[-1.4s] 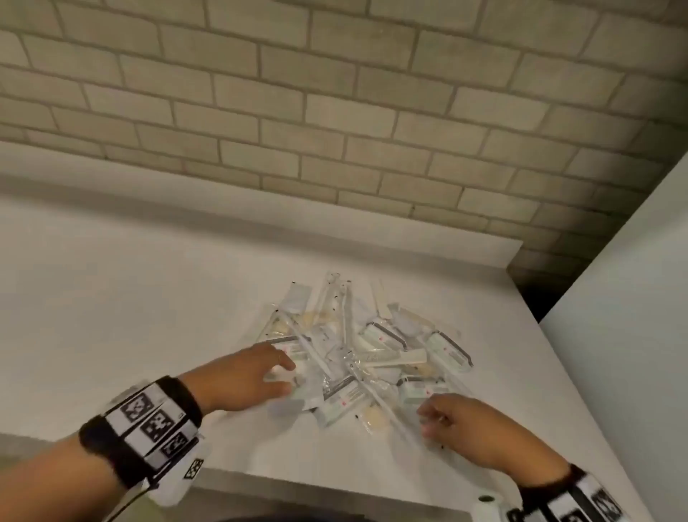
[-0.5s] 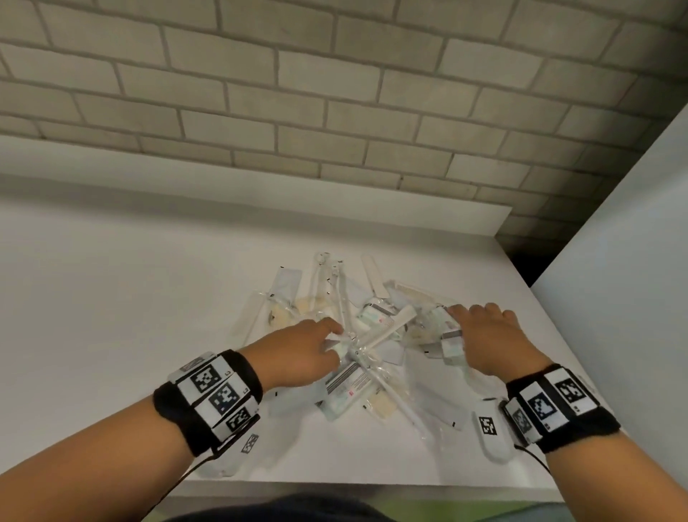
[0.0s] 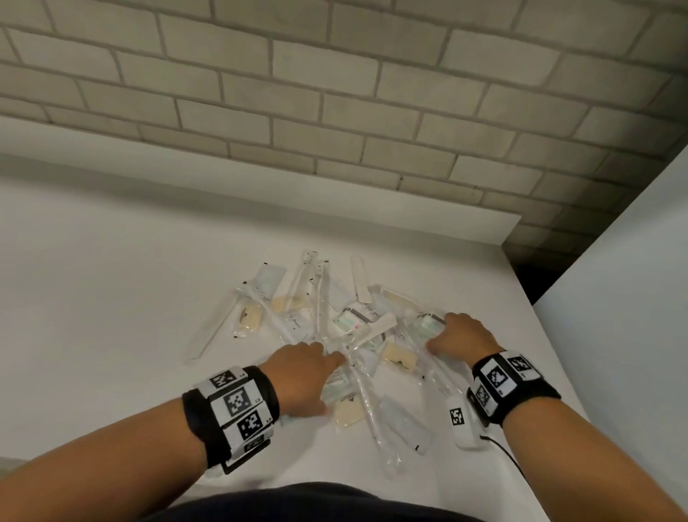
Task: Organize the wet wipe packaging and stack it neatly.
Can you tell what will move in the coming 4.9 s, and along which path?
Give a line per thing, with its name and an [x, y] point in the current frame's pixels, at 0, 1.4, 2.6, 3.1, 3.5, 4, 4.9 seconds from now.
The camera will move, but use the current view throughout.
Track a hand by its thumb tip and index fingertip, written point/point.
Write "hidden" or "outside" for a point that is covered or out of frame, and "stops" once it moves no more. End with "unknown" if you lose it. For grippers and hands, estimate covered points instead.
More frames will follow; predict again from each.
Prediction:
teal wet wipe pack: hidden [161, 303] [190, 314] [185, 318] [191, 327] [198, 333] [203, 341]
teal wet wipe pack: hidden hidden [195, 343] [245, 342] [226, 326] [204, 308] [204, 313]
teal wet wipe pack: hidden [240, 269] [235, 286] [229, 284] [220, 290] [234, 288] [209, 290]
teal wet wipe pack: hidden [230, 253] [214, 261] [212, 261] [212, 261] [212, 261] [228, 263]
left hand: [331, 405]/[347, 354] [141, 325]/[145, 280] [167, 293]/[180, 288] [165, 301]/[175, 299] [164, 312]/[173, 280] [172, 310]/[181, 292] [182, 310]/[192, 289]
right hand: [427, 346]/[442, 331] [237, 284]/[247, 251] [226, 266]/[237, 251] [238, 310]/[252, 322] [218, 298]/[222, 281] [228, 271]/[230, 267] [240, 272]/[242, 266]

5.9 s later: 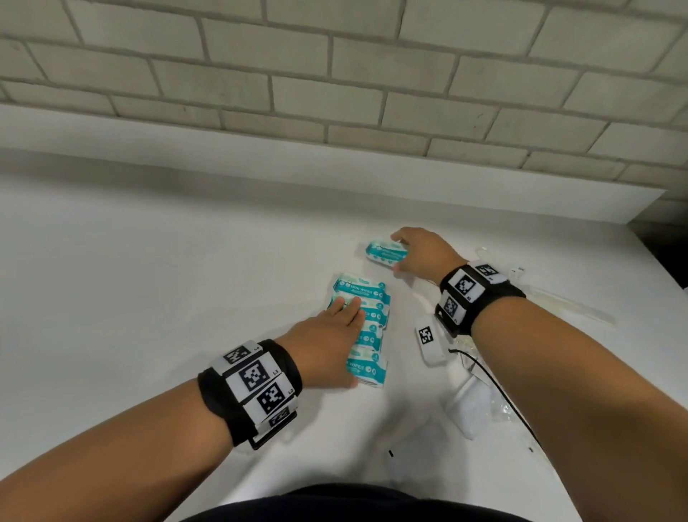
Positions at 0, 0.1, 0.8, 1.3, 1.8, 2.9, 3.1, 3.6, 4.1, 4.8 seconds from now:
teal wet wipe pack: [367, 369] [367, 369] [368, 370] [373, 253] [362, 258] [354, 243] stops
teal wet wipe pack: [369, 339] [369, 340] [371, 338] [371, 229] [359, 231] stops
teal wet wipe pack: [369, 312] [371, 314] [369, 311] [369, 212] [358, 215] [352, 203] [352, 203] [352, 203] [354, 208] [357, 212]
teal wet wipe pack: [360, 288] [360, 288] [360, 288] [359, 197] [359, 197] [352, 188] [352, 188] [352, 188] [354, 191] [358, 197]
teal wet wipe pack: [386, 253] [366, 262] [361, 266] [359, 185] [356, 191] stops
left hand: [361, 372]/[366, 305] [363, 374]/[365, 305] [360, 364]/[366, 301] [369, 251]/[364, 205] [346, 157]/[327, 176] [324, 194]/[353, 206] [324, 195]/[356, 211] [325, 188]/[353, 205] [332, 170]/[360, 193] [355, 177]/[338, 177]
right hand: [396, 272]/[393, 239] [381, 273]/[374, 247] [378, 271]/[367, 258] [378, 198]/[378, 187] [394, 175]/[392, 191] unknown

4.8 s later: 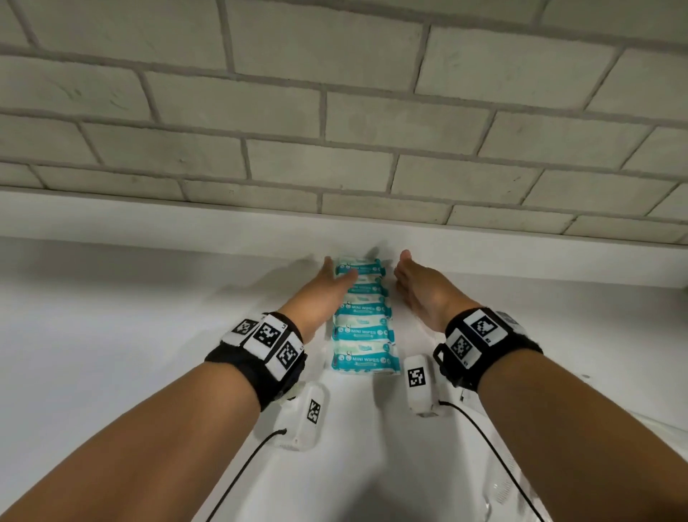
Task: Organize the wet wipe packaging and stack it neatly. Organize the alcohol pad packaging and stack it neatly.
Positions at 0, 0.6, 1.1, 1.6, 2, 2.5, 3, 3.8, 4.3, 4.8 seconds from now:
bunch of white alcohol pad packets: hidden hidden hidden hidden hidden hidden hidden outside [531, 414] [504, 428]
left hand: [361, 265]/[338, 257] [367, 358]/[326, 289] [374, 369]/[370, 313] [376, 371]/[374, 313] [457, 514]/[451, 416] outside outside outside/[580, 505] [537, 425]/[508, 396] [510, 437]/[486, 398]
right hand: [402, 249]/[398, 268] [365, 324]/[372, 279] [367, 298]/[361, 268] [379, 299]/[375, 270] [622, 502]/[583, 439] outside outside outside outside/[611, 501] [686, 449]/[652, 412]

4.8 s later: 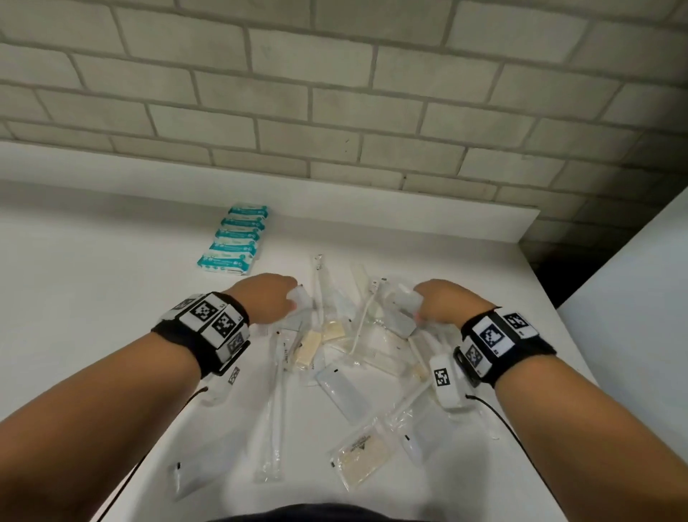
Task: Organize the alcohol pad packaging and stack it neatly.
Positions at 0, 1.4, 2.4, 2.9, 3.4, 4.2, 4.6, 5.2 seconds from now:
bunch of white alcohol pad packets: [299, 299] [296, 264] [269, 299] [287, 287] [253, 291] [245, 316] [284, 290] [344, 310]
left hand: [294, 300]/[295, 284] [308, 258]/[303, 247] [273, 276]/[272, 269] [297, 298]/[303, 270] [257, 297]/[267, 275] [257, 280]/[279, 294] [294, 286]/[291, 271] [367, 324]/[363, 299]
right hand: [420, 317]/[416, 301] [339, 319]/[329, 305] [331, 302]/[341, 269] [290, 281]/[309, 280] [271, 305]/[283, 273] [291, 313]/[276, 289] [359, 324]/[364, 313] [388, 293]/[382, 280]

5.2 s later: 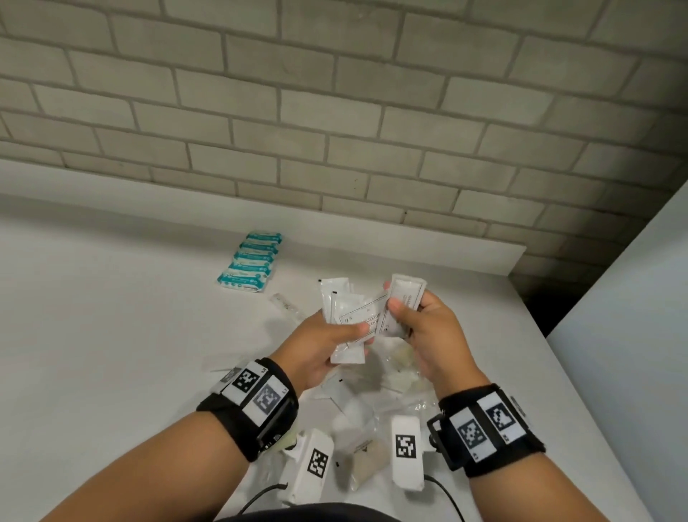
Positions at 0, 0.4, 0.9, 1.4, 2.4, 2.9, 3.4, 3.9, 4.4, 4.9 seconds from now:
bunch of white alcohol pad packets: [353, 317] [361, 316] [362, 315] [353, 328] [368, 307] [364, 317] [349, 312] [394, 351] [402, 309] [413, 313]
left hand: [373, 329]/[368, 310] [371, 327]/[372, 310] [343, 319]/[344, 306] [343, 298]/[342, 303] [355, 321]/[357, 314] [349, 314]/[350, 310] [343, 295]/[348, 284] [326, 285]/[321, 273] [352, 298]/[349, 310] [352, 326]/[340, 299]
right hand: [391, 303]/[386, 292] [375, 313]/[380, 303] [389, 319]/[389, 309] [358, 344]/[349, 327] [372, 305]/[370, 292] [366, 313]/[362, 299] [372, 336]/[366, 320] [376, 340]/[374, 325] [398, 296]/[414, 279] [406, 300]/[404, 289]

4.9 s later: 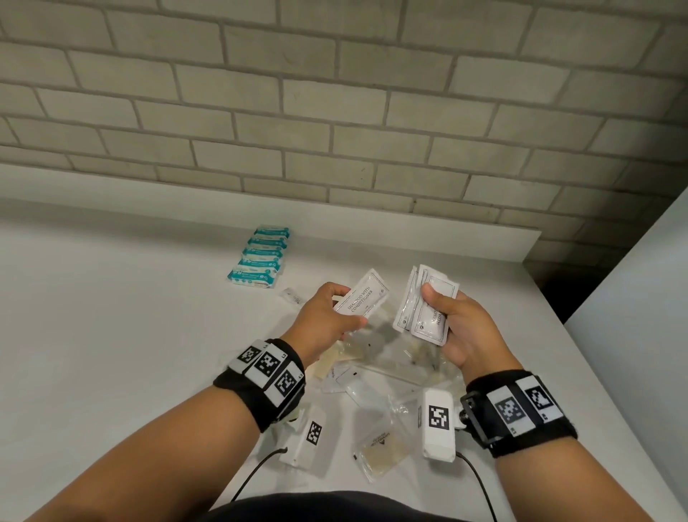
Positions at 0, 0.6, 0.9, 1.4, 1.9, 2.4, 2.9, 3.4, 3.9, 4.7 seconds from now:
bunch of white alcohol pad packets: [427, 305] [379, 315] [374, 307] [360, 300] [363, 306] [358, 301] [327, 304] [321, 270] [335, 275] [335, 275]
left hand: [365, 319]/[352, 293] [372, 277]/[376, 287] [376, 280]/[376, 284] [366, 285]/[382, 286] [363, 250]/[403, 275] [364, 251]/[395, 272] [354, 254]/[367, 280] [323, 239]/[332, 244] [332, 272]/[336, 244] [319, 287]/[331, 260]
right hand: [420, 291]/[417, 280] [366, 289]/[369, 289] [376, 274]/[367, 285] [366, 307]/[369, 285] [345, 363]/[367, 240] [339, 350]/[368, 224] [308, 341]/[327, 217] [303, 295]/[332, 260] [342, 301]/[345, 284] [344, 290]/[345, 263]

